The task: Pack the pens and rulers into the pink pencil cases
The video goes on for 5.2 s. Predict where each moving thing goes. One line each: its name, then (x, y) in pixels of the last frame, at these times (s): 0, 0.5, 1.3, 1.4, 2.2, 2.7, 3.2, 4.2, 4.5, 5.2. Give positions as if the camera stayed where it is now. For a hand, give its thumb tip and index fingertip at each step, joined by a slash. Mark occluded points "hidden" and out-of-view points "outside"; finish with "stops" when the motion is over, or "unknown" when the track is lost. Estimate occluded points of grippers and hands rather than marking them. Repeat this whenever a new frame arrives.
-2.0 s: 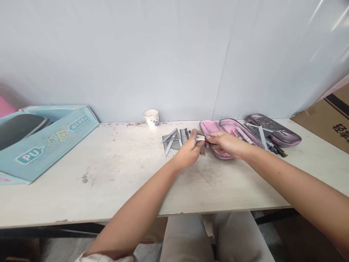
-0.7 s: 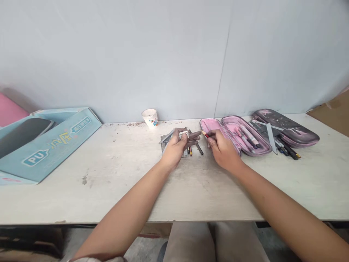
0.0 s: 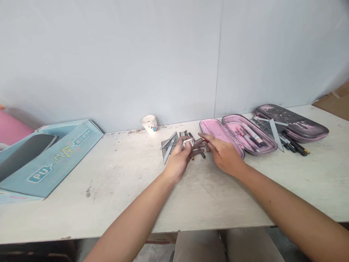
white paper cup: (150, 124) (150, 124) (150, 124) (148, 128) (132, 149) (132, 151) (145, 130) (149, 126) stops
small white pencil sharpener: (188, 143) (196, 144) (118, 141) (113, 142) hidden hidden (105, 143) (243, 104) (232, 114) (234, 120)
red pencil: (205, 141) (222, 140) (243, 139) stops
left hand: (192, 140)/(192, 140) (204, 146)/(199, 143) (128, 140)/(128, 139) (121, 141)/(122, 140) (117, 151)/(119, 147) (113, 148)/(116, 146) (110, 147)/(115, 142) (240, 108)/(241, 103) (226, 116)/(229, 113) (203, 124)/(204, 123)
right hand: (210, 146)/(199, 135) (238, 129)/(240, 128) (152, 132)/(157, 118) (148, 133)/(157, 117) (128, 157)/(139, 151) (126, 158)/(139, 151) (140, 134)/(151, 129) (244, 108)/(242, 103) (235, 115)/(233, 112) (199, 146)/(200, 143)

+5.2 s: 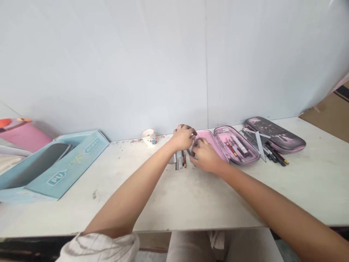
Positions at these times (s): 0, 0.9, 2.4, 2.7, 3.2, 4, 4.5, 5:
dark pencil with yellow end: (184, 158) (227, 142) (237, 149) stops
black pencil: (187, 149) (187, 149) (188, 149) (195, 151) (198, 153) (193, 154) (193, 152) (196, 154)
left hand: (194, 136)/(196, 135) (229, 140)/(229, 145) (181, 154)/(185, 149) (188, 156)/(192, 149) (189, 158)/(190, 156) (190, 158)/(191, 152) (182, 161)/(181, 145) (186, 169)/(187, 146)
right hand: (191, 156)/(193, 153) (232, 148)/(232, 144) (191, 156)/(194, 152) (201, 149)/(203, 149) (205, 148)/(206, 152) (204, 156)/(202, 154) (205, 153)/(203, 152) (207, 153)/(204, 152)

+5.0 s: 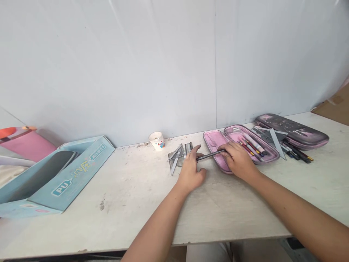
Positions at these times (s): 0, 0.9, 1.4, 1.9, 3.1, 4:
black pencil: (210, 154) (215, 143) (237, 137) (243, 146) stops
black and clear pen: (191, 147) (191, 147) (191, 147) (191, 147) (239, 138) (246, 146)
gray straight ruler: (187, 149) (187, 149) (187, 149) (187, 149) (187, 149) (188, 163)
left hand: (201, 170)/(201, 146) (204, 150)/(202, 141) (225, 152)/(223, 145) (198, 159)/(192, 158) (229, 147)/(226, 142) (182, 157)/(172, 158)
right hand: (222, 152)/(218, 152) (226, 146)/(224, 146) (243, 142)/(241, 141) (223, 154)/(222, 154) (246, 139)/(248, 139) (188, 158)/(189, 154)

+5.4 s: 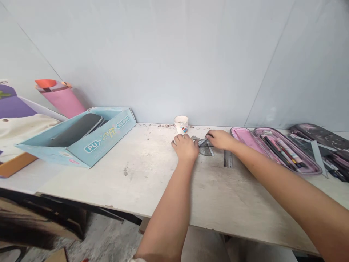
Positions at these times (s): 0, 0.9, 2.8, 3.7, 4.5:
gray straight ruler: (228, 158) (228, 158) (231, 148) (257, 145) (259, 149)
long gray set square: (203, 142) (211, 143) (252, 146) stops
gray triangular set square: hidden (201, 132) (217, 142) stops
right hand: (208, 137)/(208, 139) (213, 146)/(211, 140) (225, 150)/(220, 144) (252, 150)/(244, 147) (205, 152)/(201, 149)

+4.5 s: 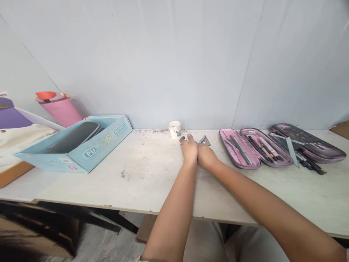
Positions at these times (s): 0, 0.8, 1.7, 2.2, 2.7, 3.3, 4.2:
pink-lined zip pencil case: (254, 148) (254, 148) (254, 148) (254, 148) (254, 148) (249, 147) (244, 147)
gray triangular set square: (204, 141) hidden (205, 149) (205, 149) (207, 137) (232, 142) hidden
right hand: (196, 153)/(192, 150) (246, 141)/(246, 135) (209, 126)/(206, 136) (207, 135)/(205, 141) (215, 139)/(213, 133) (239, 140)/(236, 140) (278, 131)/(258, 134)

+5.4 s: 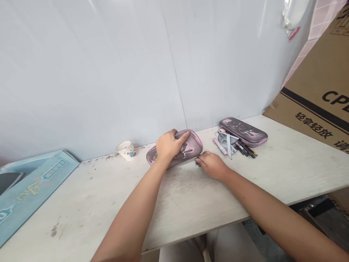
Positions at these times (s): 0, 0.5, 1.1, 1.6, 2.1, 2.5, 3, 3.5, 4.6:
pink-lined zip pencil case: (176, 149) (179, 162) (171, 170) (165, 172) (162, 169) (208, 153) (190, 157) (60, 204) (87, 188)
left hand: (187, 132)/(178, 140) (209, 155)/(193, 150) (194, 156)/(194, 155) (152, 156)/(159, 155) (132, 153)/(146, 150) (196, 114)/(204, 115) (191, 160)/(182, 154) (70, 199)/(68, 189) (232, 150)/(221, 138)
right hand: (197, 159)/(197, 166) (218, 148)/(218, 149) (183, 144)/(186, 148) (183, 153)/(185, 154) (185, 155)/(186, 152) (221, 130)/(216, 126) (201, 150)/(204, 145) unknown

